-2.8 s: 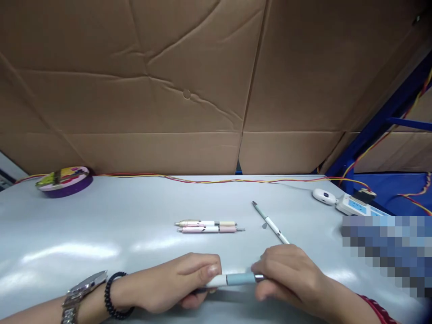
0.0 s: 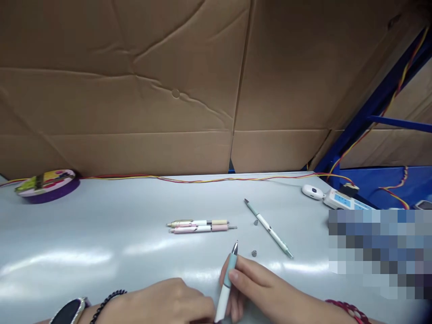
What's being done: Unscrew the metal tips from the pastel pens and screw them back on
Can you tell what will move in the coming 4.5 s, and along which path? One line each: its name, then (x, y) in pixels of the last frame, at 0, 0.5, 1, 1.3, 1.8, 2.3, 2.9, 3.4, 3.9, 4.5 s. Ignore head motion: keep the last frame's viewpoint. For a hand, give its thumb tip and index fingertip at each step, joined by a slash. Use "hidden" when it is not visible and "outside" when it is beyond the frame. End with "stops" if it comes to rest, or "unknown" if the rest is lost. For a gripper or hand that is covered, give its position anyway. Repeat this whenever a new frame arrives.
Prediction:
blue and white pen: (225, 289) (220, 296) hidden (268, 222) (267, 203) (253, 210) (265, 216) (272, 220) (268, 223) (268, 223)
green and white pen: (268, 229) (268, 229) (268, 229) (268, 229) (258, 221) (263, 223) (264, 223) (271, 224) (263, 223) (263, 223)
pink and white pen: (203, 229) (203, 229) (203, 229) (203, 229) (203, 229) (203, 229) (203, 229) (203, 229) (205, 236) (200, 242)
metal pen tip: (236, 247) (232, 250) (246, 203) (254, 189) (252, 188) (241, 228) (246, 216) (250, 206) (253, 202) (253, 202)
right hand: (224, 264)/(229, 296) (219, 281)/(222, 306) (247, 245)/(245, 261) (268, 209)/(280, 219) (272, 203)/(277, 211) (272, 209)/(257, 215) (272, 221)/(265, 214) (273, 222)/(267, 218) (268, 219)/(273, 224) (270, 220)/(267, 225)

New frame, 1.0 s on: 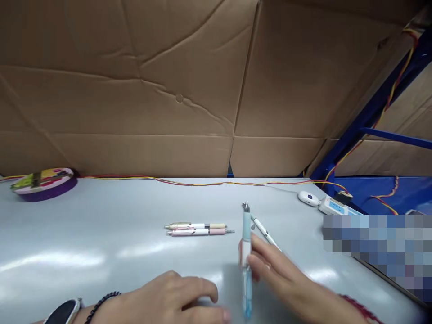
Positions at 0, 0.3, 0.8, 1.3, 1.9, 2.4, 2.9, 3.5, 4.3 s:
blue and white pen: (246, 259) (267, 226) (266, 208) (252, 214) (264, 220) (270, 224) (266, 226) stops
green and white pen: (265, 232) (265, 232) (257, 225) (262, 227) (262, 227) (269, 228) (262, 226) stops
pink and white pen: (200, 232) (200, 232) (200, 232) (200, 232) (200, 232) (200, 232) (204, 239) (199, 245) (204, 256)
metal pen tip: (246, 207) (253, 194) (251, 192) (240, 232) (245, 219) (248, 210) (252, 207) stops
metal pen tip: (253, 227) (253, 227) (253, 227) (253, 227) (253, 227) (253, 227) (253, 227) (259, 222) (235, 237)
right hand: (246, 248)/(243, 264) (266, 213)/(277, 224) (269, 208)/(275, 216) (269, 214)/(255, 219) (270, 226)/(263, 219) (271, 226)/(265, 222) (265, 223)/(271, 229) (268, 224)/(265, 229) (244, 242)/(237, 242)

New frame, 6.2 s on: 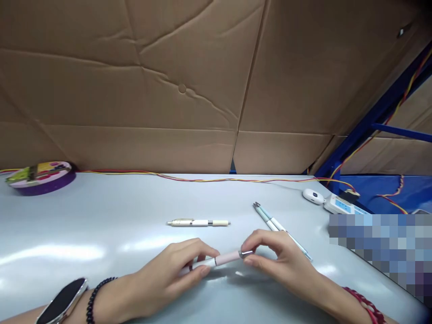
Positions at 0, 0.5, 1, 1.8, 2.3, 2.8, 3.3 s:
metal pen tip: (245, 254) (245, 252) (248, 243) (245, 251) (245, 256) stops
right hand: (244, 255)/(243, 258) (243, 256)/(240, 254) (243, 248)/(244, 247) (242, 253)/(238, 252) (243, 269)/(235, 250) (242, 266)/(238, 256) (240, 270)/(236, 256)

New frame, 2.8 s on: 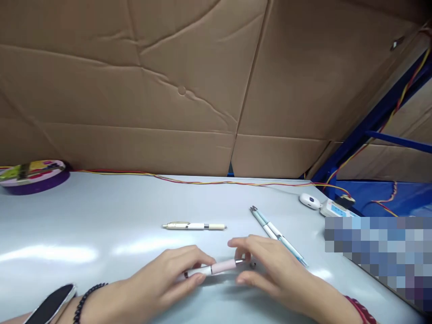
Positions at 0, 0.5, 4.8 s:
pink and white pen: (208, 270) (208, 273) (316, 248)
metal pen tip: (240, 262) (242, 264) (358, 205)
right hand: (237, 271)/(234, 261) (235, 276)/(232, 261) (300, 245)/(293, 252)

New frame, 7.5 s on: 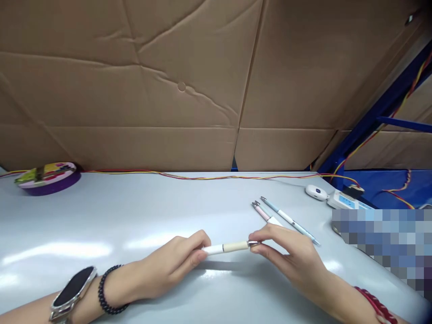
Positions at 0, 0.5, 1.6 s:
cream and white pen: (216, 249) (216, 251) (218, 262)
metal pen tip: (253, 244) (252, 246) (253, 263)
left hand: (207, 250)/(203, 261) (207, 248)/(202, 262) (207, 258)/(202, 271)
right hand: (254, 245)/(250, 243) (253, 249)/(249, 252) (251, 270)/(260, 275)

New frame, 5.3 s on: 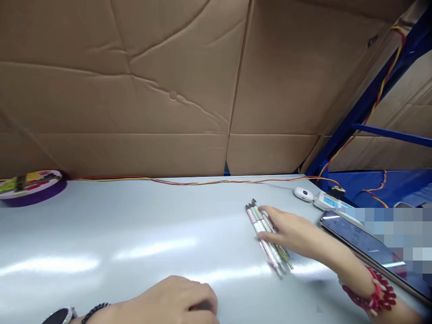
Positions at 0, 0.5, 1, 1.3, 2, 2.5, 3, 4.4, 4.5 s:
blue and white pen: (272, 229) (249, 215) stops
green and white pen: (267, 236) (246, 219) (254, 225) stops
pink and white pen: (263, 238) (249, 226) (236, 280) (228, 286) (212, 276) (211, 269) (201, 267) stops
cream and white pen: (271, 236) (247, 217) (254, 219) stops
metal pen tip: (254, 201) (225, 205) stops
metal pen tip: (247, 207) (222, 215) (243, 233) (253, 253) (241, 244) (234, 239) hidden (228, 268) (228, 266)
metal pen tip: (253, 204) (227, 209) stops
right hand: (259, 229)/(257, 213) (252, 228)/(249, 225) (229, 296)/(232, 287) (224, 289)/(223, 292) (228, 267)/(237, 285) (232, 243)/(244, 262) (225, 263)/(241, 287) (228, 266)/(225, 272) (229, 265)/(224, 270)

